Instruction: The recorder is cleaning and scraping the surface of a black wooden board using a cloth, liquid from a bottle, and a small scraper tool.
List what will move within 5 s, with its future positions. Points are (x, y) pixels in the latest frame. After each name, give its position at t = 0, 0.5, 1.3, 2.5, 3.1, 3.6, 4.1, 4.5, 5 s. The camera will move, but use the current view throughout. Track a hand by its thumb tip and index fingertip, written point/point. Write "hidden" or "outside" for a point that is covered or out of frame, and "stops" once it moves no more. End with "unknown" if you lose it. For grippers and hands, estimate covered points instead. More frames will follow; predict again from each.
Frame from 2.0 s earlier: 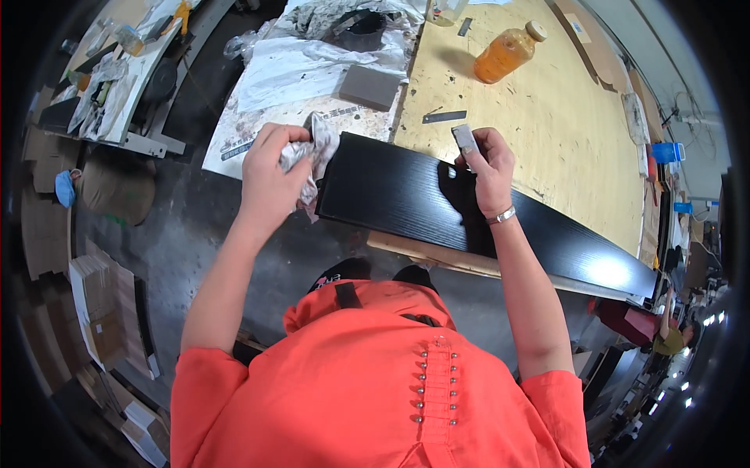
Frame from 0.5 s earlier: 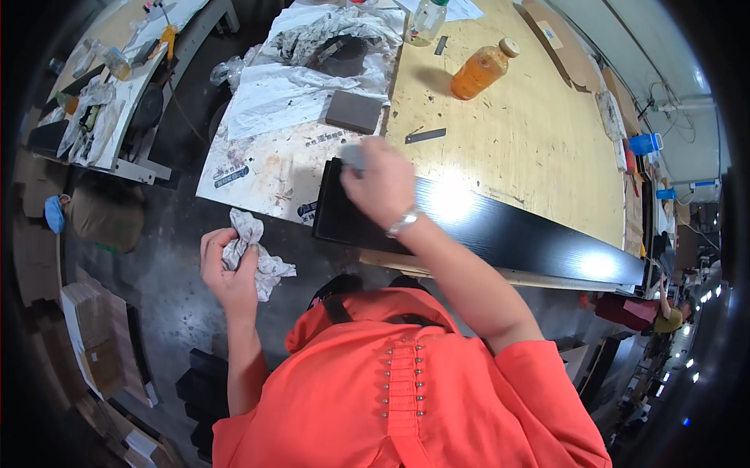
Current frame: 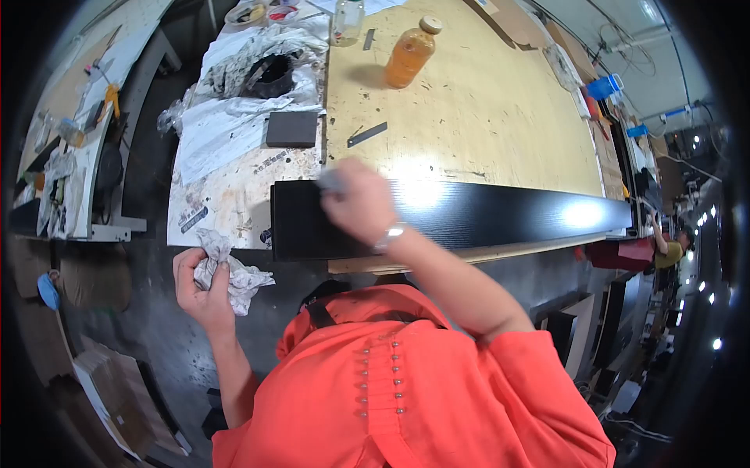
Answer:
stained white cloth: (231, 271) (322, 200) (319, 176) (431, 198) (528, 193) (530, 195) (560, 203) (554, 206) (546, 209)
small gray and black sanding block: (330, 180) (438, 166) (438, 163) (508, 180) (580, 191) (582, 196) (591, 192) (621, 197) (625, 199)
left hand: (221, 267)/(206, 255) (323, 215)/(331, 195) (327, 192)/(320, 165) (418, 205)/(439, 182) (535, 204)/(543, 194) (532, 204)/(539, 194) (557, 209)/(561, 198) (549, 206)/(549, 194) (541, 206)/(540, 191)
right hand: (330, 192)/(338, 179) (437, 170)/(445, 169) (437, 166)/(444, 167) (508, 185)/(514, 186) (580, 196)/(581, 194) (581, 198)/(583, 196) (590, 195)/(593, 193) (621, 198)/(622, 197) (624, 201)/(625, 200)

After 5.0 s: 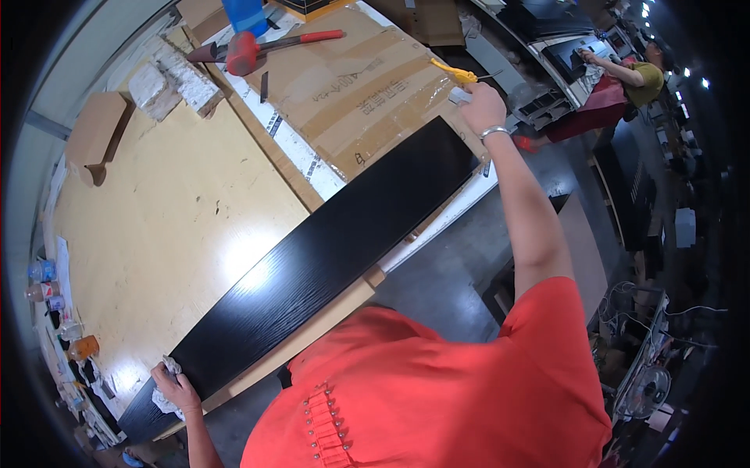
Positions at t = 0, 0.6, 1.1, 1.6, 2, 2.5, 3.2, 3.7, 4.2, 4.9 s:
stained white cloth: (168, 390) (167, 390) (166, 391) (166, 393) (166, 393) (167, 393) (169, 396) (191, 365) (195, 357) (194, 357)
small gray and black sanding block: (459, 96) (339, 192) (448, 119) (385, 154) (399, 141) (449, 107) (462, 127) (449, 120) (468, 129) (491, 170)
long black wooden board: (293, 275) (293, 275) (293, 275) (293, 275) (293, 275) (293, 275) (298, 307) (296, 283) (287, 274) (274, 264)
left hand: (175, 376)/(164, 364) (174, 378)/(163, 366) (176, 382)/(164, 369) (176, 382)/(163, 369) (177, 381)/(164, 369) (177, 382)/(163, 369) (177, 375)/(166, 366) (214, 334)/(205, 321) stops
right hand: (461, 103)/(463, 97) (352, 189)/(346, 180) (458, 112)/(438, 99) (386, 158)/(378, 146) (400, 149)/(391, 140) (448, 112)/(443, 101) (463, 126)/(460, 119) (451, 118)/(450, 111) (464, 129)/(464, 120) (489, 172)/(493, 162)

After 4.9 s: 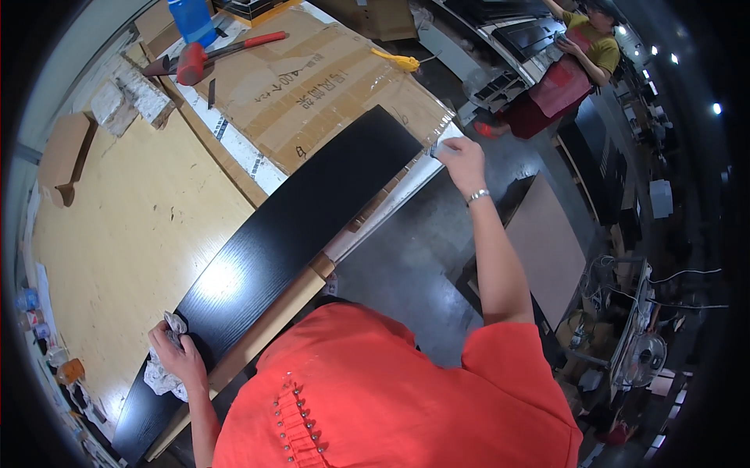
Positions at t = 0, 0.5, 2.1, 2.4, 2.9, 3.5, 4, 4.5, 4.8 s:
stained white cloth: (164, 363) (162, 360) (164, 362) (163, 361) (301, 180) (317, 178) (268, 202) (141, 366) (146, 359)
small gray and black sanding block: (441, 150) (444, 146) (385, 195) (346, 249) (288, 296) (279, 298) (286, 301) (355, 220) (372, 219)
long black wooden board: (240, 269) (241, 263) (243, 272) (239, 278) (256, 279) (256, 279) (242, 301) (202, 306) (217, 302)
left hand: (178, 339)/(166, 324) (176, 338)/(166, 323) (178, 340)/(168, 325) (181, 338)/(172, 323) (335, 219)/(360, 218) (336, 218)/(358, 219) (295, 247)/(315, 243) (158, 350)/(150, 339) (165, 333)/(157, 322)
right hand: (439, 152)/(442, 142) (441, 151)/(446, 137) (378, 209)/(375, 192) (351, 256)/(339, 242) (295, 305)/(290, 301) (288, 308)/(282, 301) (290, 306)/(277, 291) (350, 226)/(352, 209) (369, 224)/(373, 206)

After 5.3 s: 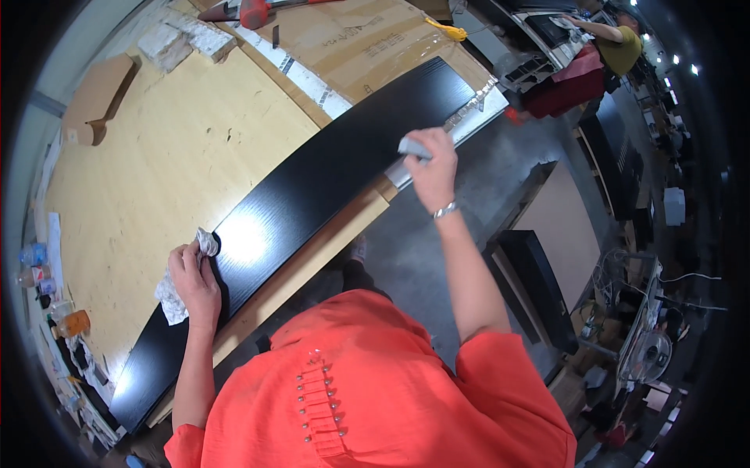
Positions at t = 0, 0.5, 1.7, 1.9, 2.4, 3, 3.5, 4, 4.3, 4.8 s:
stained white cloth: (178, 288) (176, 284) (185, 296) (163, 339) (123, 370) (132, 364) (126, 358) (111, 397) (118, 429) (123, 425)
small gray and black sanding block: (414, 147) (392, 169) (328, 221) (332, 214) (269, 270) (196, 344) (156, 406) (152, 405) (136, 427) (136, 429)
long black wooden board: (279, 216) (275, 226) (208, 292) (202, 296) (188, 317) (193, 320) (182, 316) (155, 351) (162, 358) (162, 358)
left hand: (201, 260)/(196, 243) (208, 255)/(203, 239) (214, 292)/(202, 285) (187, 350)/(171, 344) (112, 378)/(107, 373) (117, 369)/(114, 362) (113, 365)/(110, 357) (93, 396)/(89, 390) (105, 433)/(101, 428) (111, 422)/(108, 417)
right hand: (411, 156)/(410, 139) (385, 178)/(383, 162) (335, 225)/(322, 209) (336, 218)/(324, 201) (274, 273)/(264, 262) (201, 348)/(191, 340) (165, 408)/(154, 406) (159, 407)/(147, 403) (142, 428)/(133, 427) (142, 431)/(133, 430)

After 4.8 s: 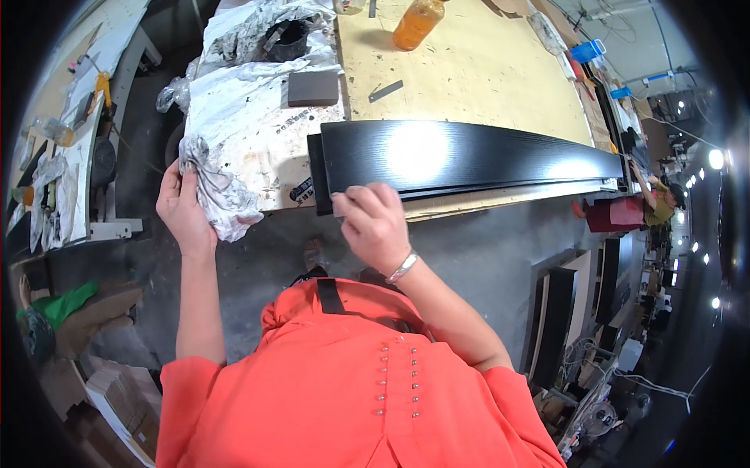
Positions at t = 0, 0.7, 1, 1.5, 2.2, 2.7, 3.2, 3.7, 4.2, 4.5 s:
stained white cloth: (220, 193) (242, 177) (360, 140) (260, 222) (280, 200) (281, 199) (421, 147) (365, 141) (412, 138) (412, 138)
small gray and black sanding block: (339, 204) (537, 201) (540, 163) (517, 141) (516, 142) (515, 141) (518, 140) (524, 128) (365, 61) (324, 65)
left hand: (188, 167)/(190, 155) (209, 145)/(211, 130) (355, 124)/(347, 102) (238, 199)/(221, 193) (288, 187)/(261, 176) (289, 186)/(264, 180) (480, 149)/(472, 136) (406, 134)/(389, 110) (353, 75)/(343, 65) (320, 82)/(306, 72)
right hand: (351, 216)/(337, 200) (534, 207)/(540, 195) (539, 166)/(537, 153) (512, 149)/(504, 138) (510, 150)/(505, 140) (511, 148)/(504, 136) (512, 148)/(506, 138) (522, 135)/(512, 118) (508, 153)/(505, 139) (511, 176)/(510, 165)

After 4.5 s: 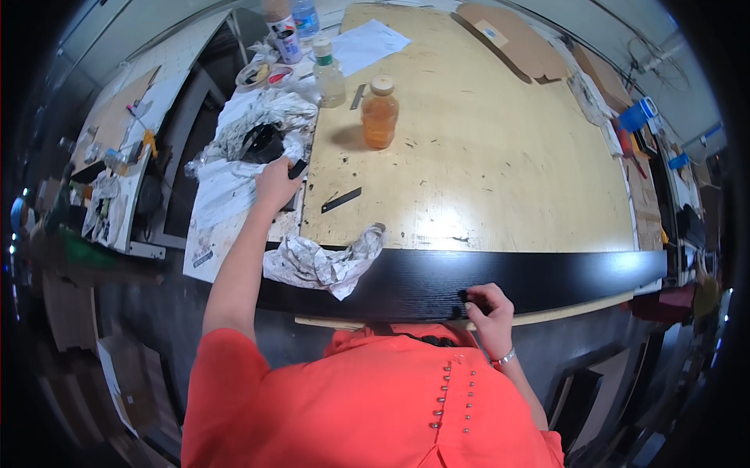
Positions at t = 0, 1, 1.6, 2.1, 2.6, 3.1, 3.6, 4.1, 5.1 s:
stained white cloth: (326, 262) (326, 262) (326, 262) (364, 250) (484, 294) (488, 295) (486, 293) (484, 290) (542, 278)
bottle of orange liquid: (379, 116) (293, 113) (299, 116) (285, 114) (285, 114) (284, 119) (291, 104) (329, 98) (366, 104)
left hand: (300, 180)/(291, 169) (306, 108)/(292, 95) (309, 195)/(325, 177) (363, 251)/(362, 244) (329, 172)/(330, 168) (247, 104)/(245, 105) (281, 85)/(273, 75) (326, 87)/(318, 61) (481, 272)/(487, 244)
right hand: (470, 306)/(470, 293) (444, 298)/(448, 291) (454, 296)/(456, 292) (435, 302)/(437, 279) (509, 287)/(507, 259) (500, 299)/(502, 275) (501, 300)/(503, 276) (500, 291)/(501, 270) (545, 262)/(545, 251)

